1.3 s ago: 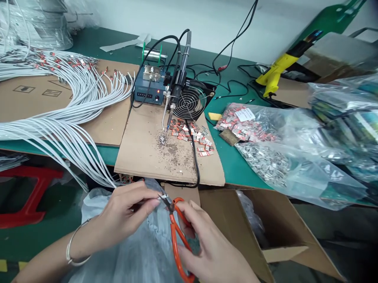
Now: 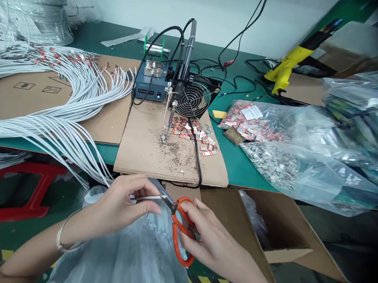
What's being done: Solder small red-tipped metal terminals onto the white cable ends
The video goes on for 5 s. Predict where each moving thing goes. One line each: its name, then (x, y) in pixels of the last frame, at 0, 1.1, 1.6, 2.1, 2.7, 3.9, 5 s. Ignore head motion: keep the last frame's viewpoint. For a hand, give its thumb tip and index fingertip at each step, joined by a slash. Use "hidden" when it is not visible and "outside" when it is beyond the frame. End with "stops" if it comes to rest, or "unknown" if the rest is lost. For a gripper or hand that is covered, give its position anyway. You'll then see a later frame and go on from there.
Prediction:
orange-handled scissors: (179, 220) (164, 228) (179, 225) (192, 223) (182, 235) (184, 215) (189, 262)
white cable: (154, 197) (152, 194) (153, 191) (161, 197) (160, 197) (156, 202) (152, 238)
left hand: (159, 203)/(158, 205) (154, 198)/(135, 203) (160, 194)/(148, 202) (161, 197)/(163, 203) (161, 198)/(158, 205) (162, 204)/(155, 207) (151, 225)/(158, 238)
right hand: (185, 230)/(172, 214) (157, 219)/(156, 224) unknown

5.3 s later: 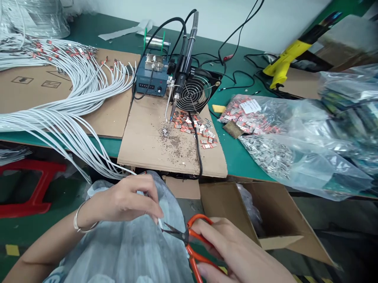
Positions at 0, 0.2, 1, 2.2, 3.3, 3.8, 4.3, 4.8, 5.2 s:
orange-handled scissors: (191, 241) (192, 241) (193, 237) (184, 240) (183, 235) (181, 230) (215, 187) (243, 150) (243, 150)
white cable: (159, 222) (160, 222) (159, 215) (154, 221) (152, 218) (155, 215) (164, 192) (165, 181) (165, 181)
left hand: (156, 209)/(163, 223) (157, 211)/(162, 222) (158, 204)/(163, 211) (155, 208)/(154, 218) (158, 207)/(152, 215) (159, 206)/(155, 214) (165, 195)/(160, 201) (165, 184)/(163, 189) (163, 183)/(166, 189)
right hand: (197, 261)/(191, 241) (200, 259)/(192, 239) (197, 242)/(186, 230) (204, 271)/(192, 253) (193, 263)/(182, 242) (186, 232)/(179, 224) unknown

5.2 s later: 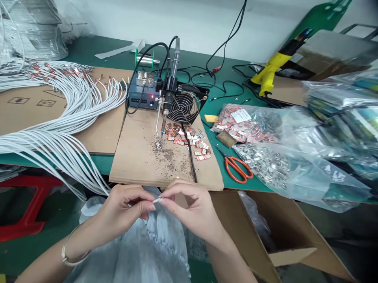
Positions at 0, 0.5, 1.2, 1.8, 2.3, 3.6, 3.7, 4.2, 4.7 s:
white cable: (156, 201) (154, 206) (155, 212) (154, 201) (152, 199) (146, 208) (146, 206) (134, 183) (150, 145)
small red-tipped metal terminal: hidden hidden hidden hidden hidden hidden hidden (202, 155) (197, 149)
left hand: (154, 203)/(157, 209) (153, 205)/(154, 215) (155, 209)/(155, 222) (154, 203)/(152, 211) (157, 206)/(149, 211) (151, 206)/(149, 217) (150, 207)/(147, 217) (136, 183)/(134, 192) (153, 148)/(147, 150)
right hand: (159, 198)/(158, 202) (158, 204)/(154, 207) (156, 212)/(151, 215) (156, 199)/(156, 204) (155, 196)/(155, 203) (148, 206)/(149, 214) (146, 205)/(150, 215) (205, 158)/(199, 157) (200, 150)/(199, 152)

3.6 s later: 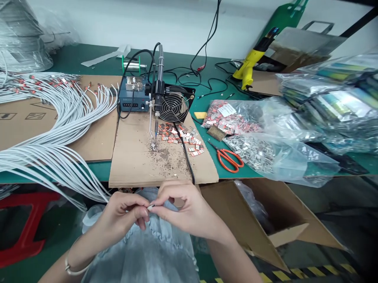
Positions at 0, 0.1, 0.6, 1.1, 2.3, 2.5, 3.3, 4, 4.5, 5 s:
white cable: (149, 208) (149, 207) (134, 186) (146, 147) (153, 146) stops
small red-tipped metal terminal: hidden hidden (196, 152) (191, 146) (160, 141) stops
left hand: (153, 206)/(152, 217) (153, 206)/(150, 217) (136, 185)/(136, 195) (149, 150)/(144, 152) (155, 145)/(158, 149) (155, 144)/(157, 149) (156, 142)/(153, 146) (156, 142)/(154, 146) (155, 144)/(152, 146) (152, 146)/(149, 148)
right hand: (150, 206)/(152, 214) (148, 205)/(153, 215) (199, 154)/(194, 154) (194, 147)/(193, 149) (157, 141)/(159, 142) (157, 141)/(160, 142) (158, 140)/(161, 140) (158, 142)/(160, 140) stops

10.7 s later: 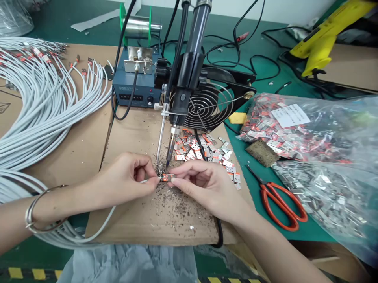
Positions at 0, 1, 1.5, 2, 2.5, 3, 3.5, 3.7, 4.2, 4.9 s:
white cable: hidden hidden (13, 103) hidden outside outside outside outside outside outside

